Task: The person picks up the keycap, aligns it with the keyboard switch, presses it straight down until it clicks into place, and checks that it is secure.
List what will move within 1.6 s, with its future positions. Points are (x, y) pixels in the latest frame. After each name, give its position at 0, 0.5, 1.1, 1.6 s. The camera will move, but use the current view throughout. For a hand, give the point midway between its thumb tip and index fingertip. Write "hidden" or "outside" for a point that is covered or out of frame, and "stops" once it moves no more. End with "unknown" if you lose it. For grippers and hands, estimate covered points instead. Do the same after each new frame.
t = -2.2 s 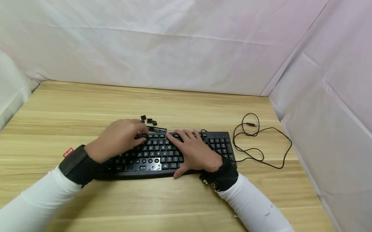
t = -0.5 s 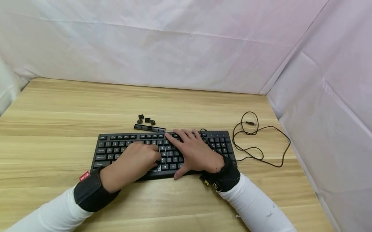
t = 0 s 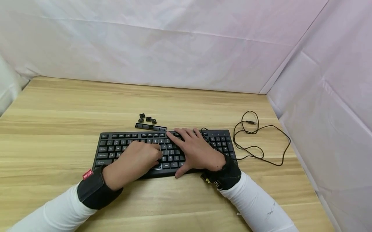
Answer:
left hand: (157, 163) (154, 160) (156, 149) (155, 122)

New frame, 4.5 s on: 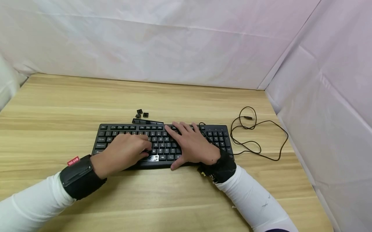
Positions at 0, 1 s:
left hand: (147, 155) (138, 119)

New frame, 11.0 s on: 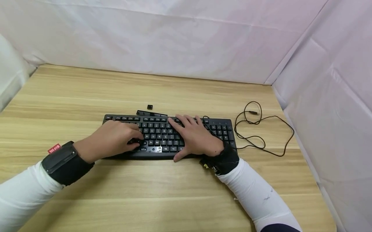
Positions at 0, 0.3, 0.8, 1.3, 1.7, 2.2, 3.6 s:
left hand: (138, 144) (138, 144) (138, 145) (137, 145) (137, 145) (137, 146) (150, 107)

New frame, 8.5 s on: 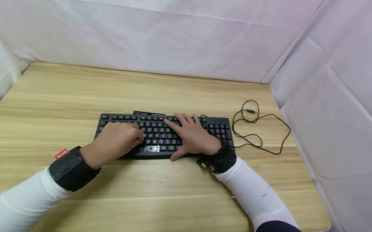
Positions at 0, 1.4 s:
left hand: (139, 142) (142, 112)

